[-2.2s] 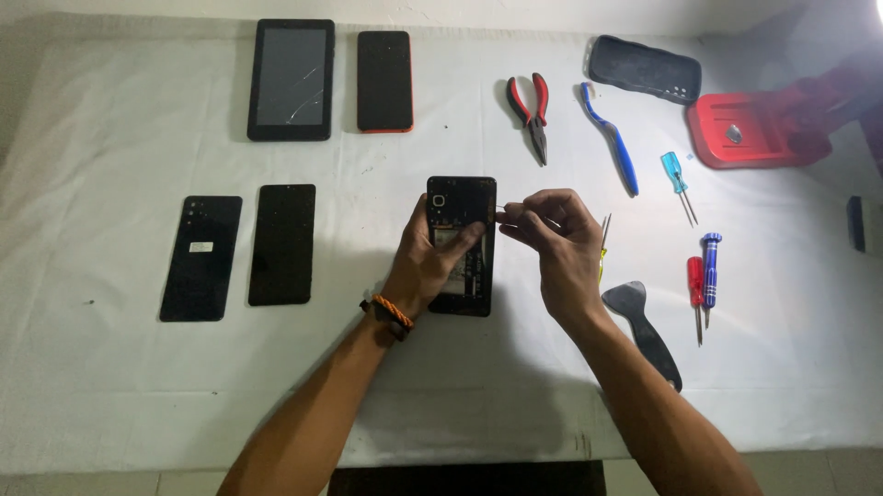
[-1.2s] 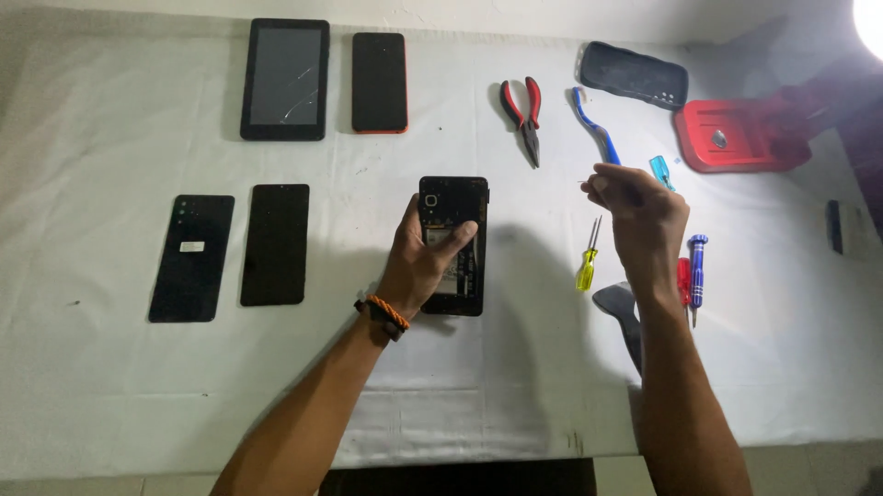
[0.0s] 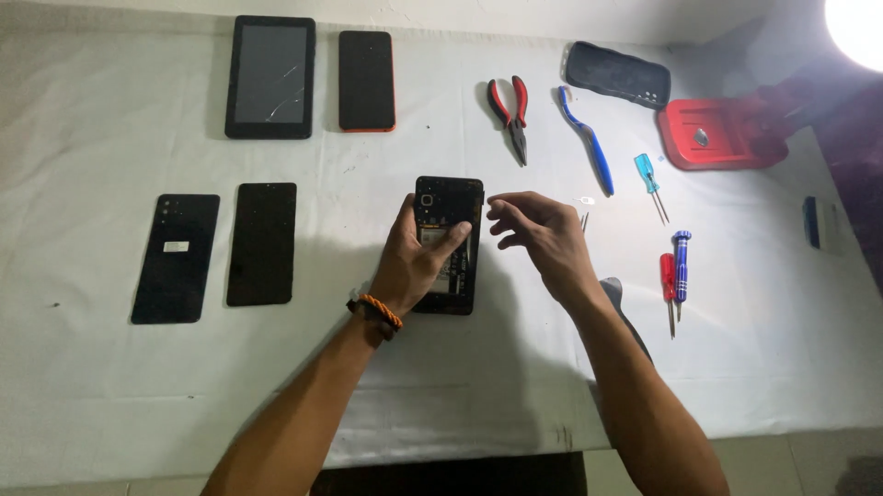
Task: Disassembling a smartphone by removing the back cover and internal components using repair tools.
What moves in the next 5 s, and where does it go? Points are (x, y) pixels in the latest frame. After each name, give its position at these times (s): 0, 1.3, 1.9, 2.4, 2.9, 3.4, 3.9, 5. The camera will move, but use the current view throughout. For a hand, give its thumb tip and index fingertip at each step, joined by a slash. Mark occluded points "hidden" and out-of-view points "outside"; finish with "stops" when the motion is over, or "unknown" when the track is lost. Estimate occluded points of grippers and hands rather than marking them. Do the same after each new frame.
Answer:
SIM card tray: hidden (489, 204) (495, 206) (514, 191) (582, 180) (568, 187) stops
left hand: (473, 227)/(452, 212) (473, 232)/(452, 216) (479, 234)/(456, 219) (456, 212)/(434, 202) (463, 216)/(444, 206) (461, 217)/(443, 207) (449, 212)/(438, 207) (447, 221)/(449, 192)
right hand: (492, 202)/(491, 200) (500, 202)/(501, 189) (507, 202)/(495, 190) (539, 195)/(525, 176) (608, 182)/(600, 166) (599, 173)/(594, 165) (474, 220)/(471, 210) (468, 237)/(471, 206)

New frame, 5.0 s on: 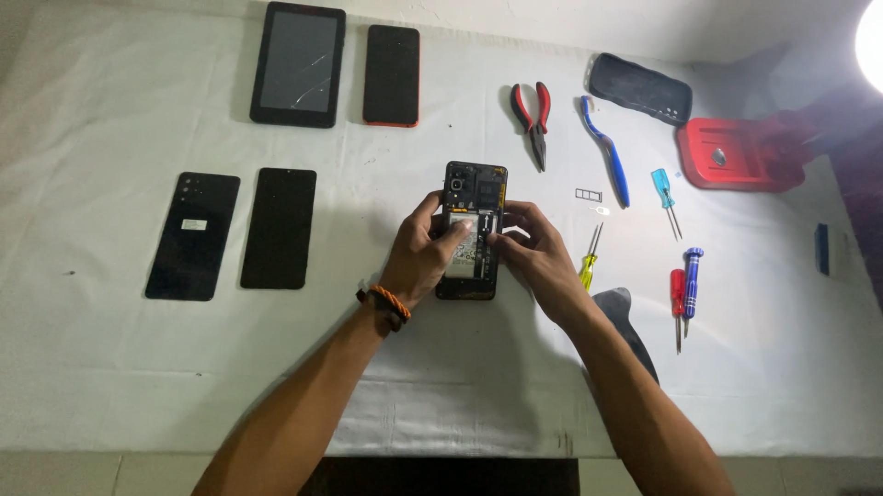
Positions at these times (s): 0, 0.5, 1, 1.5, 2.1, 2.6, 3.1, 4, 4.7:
opened black smartphone: (472, 230) (467, 224) (467, 224) (476, 212) (475, 244) (472, 271) (469, 281) stops
yellow screwdriver: (590, 258) (590, 258) (590, 258) (590, 258) (590, 258) (590, 258) (590, 258) (587, 255) (662, 312)
left hand: (469, 219)/(471, 191) (466, 210)/(465, 185) (475, 214)/(466, 174) (459, 191)/(468, 171) (443, 231)/(447, 193) (442, 261)/(447, 213) (435, 269)/(441, 225) (447, 271)/(447, 215) (449, 272)/(448, 217)
right hand: (487, 237)/(491, 207) (485, 249)/(488, 211) (480, 260)/(491, 208) (493, 243)/(502, 199) (504, 246)/(503, 237) (497, 272)/(495, 263) (494, 280)/(493, 265) (571, 281)/(594, 263) (615, 326)/(642, 323)

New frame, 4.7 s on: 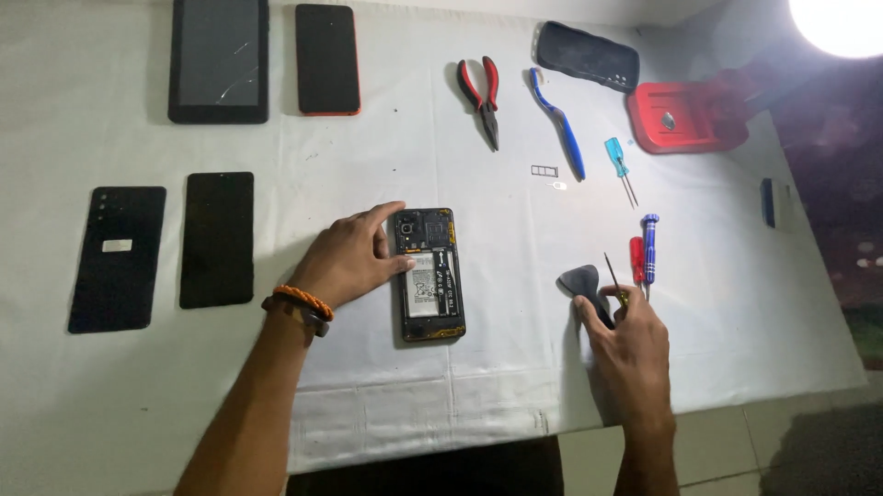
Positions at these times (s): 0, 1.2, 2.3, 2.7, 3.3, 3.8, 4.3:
yellow screwdriver: (618, 289) (471, 182) (460, 185) (461, 183) (454, 184) stops
black plastic scraper: (593, 303) (611, 312) stops
left hand: (409, 264)/(402, 207) (401, 175)/(410, 167) (427, 216)/(433, 203) (428, 216)/(432, 209) (427, 216)/(431, 211) (427, 215)/(432, 210) (456, 192)/(467, 176)
right hand: (580, 300)/(606, 293) (469, 178)/(473, 148) (451, 189)/(462, 168) (448, 189)/(464, 171) (450, 184)/(454, 152) (463, 174)/(456, 149) (466, 176)/(441, 155)

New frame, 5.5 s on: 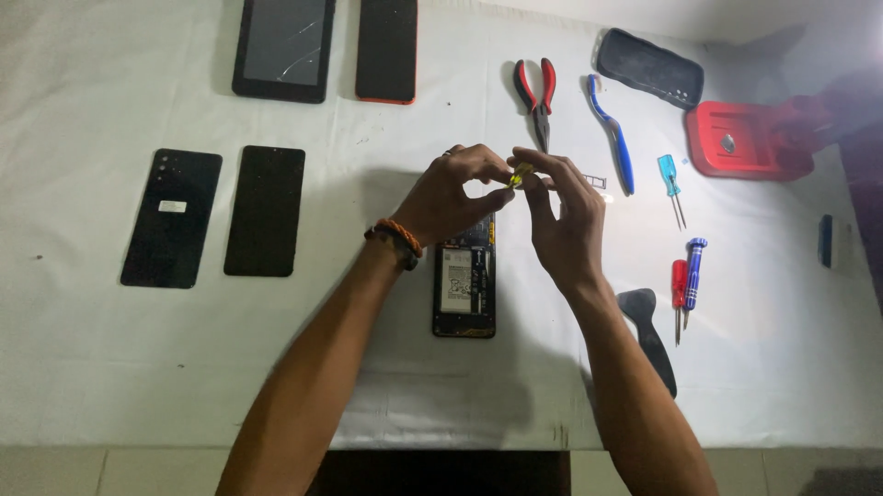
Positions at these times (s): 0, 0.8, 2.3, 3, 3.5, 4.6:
left hand: (513, 193)/(518, 187) (514, 194)/(519, 185) (512, 196)/(508, 183) (512, 200)/(505, 186) (503, 209)/(507, 190) (487, 194)/(479, 196)
right hand: (525, 172)/(515, 149) (520, 173)/(515, 148) (505, 182)/(511, 158) (514, 178)/(507, 153) (517, 175)/(521, 151) (549, 171)/(551, 143)

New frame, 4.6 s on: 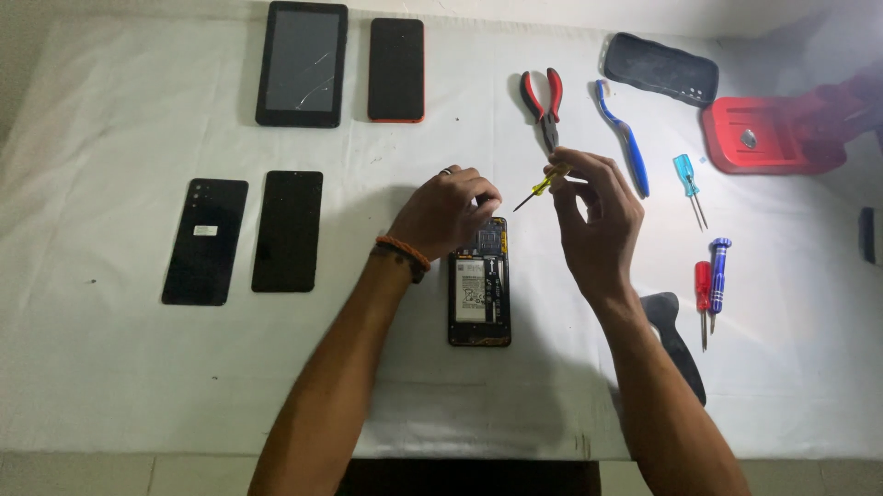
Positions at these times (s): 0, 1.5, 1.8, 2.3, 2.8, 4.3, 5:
yellow screwdriver: (539, 189) (522, 198) stops
left hand: (499, 203)/(492, 205) (491, 216)/(498, 207) (491, 215)/(498, 205) (491, 215)/(497, 205) (490, 216)/(496, 206) (529, 208)/(518, 194) (532, 209)/(525, 194)
right hand: (557, 177)/(557, 150) (533, 187)/(527, 165) (534, 188)/(527, 165) (535, 189)/(527, 167) (534, 189)/(524, 169) (526, 186)/(517, 169) (524, 185)/(523, 166)

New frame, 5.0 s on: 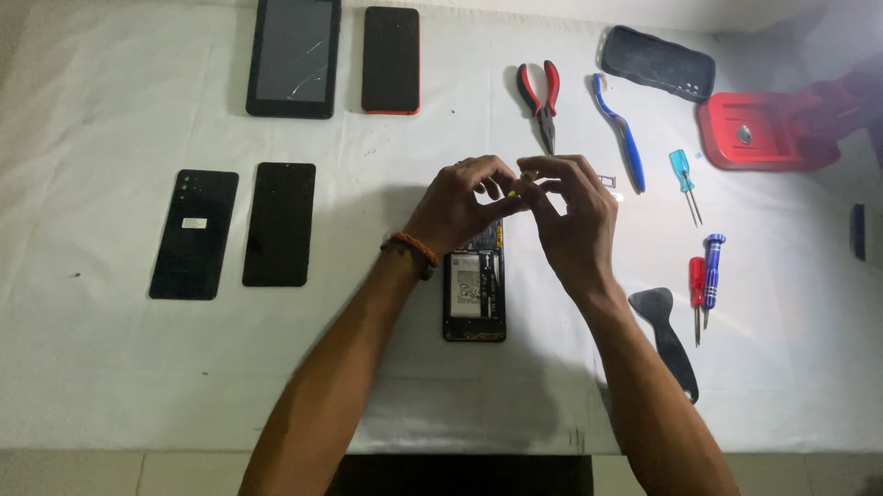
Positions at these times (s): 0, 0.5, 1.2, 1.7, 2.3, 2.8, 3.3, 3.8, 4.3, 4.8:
left hand: (530, 204)/(523, 188) (475, 202)/(482, 181) (476, 214)/(481, 200) (478, 214)/(482, 199) (476, 216)/(480, 201) (509, 212)/(509, 206) (510, 207)/(511, 203) (515, 209)/(510, 203) (514, 212)/(510, 206) (484, 220)/(490, 215)

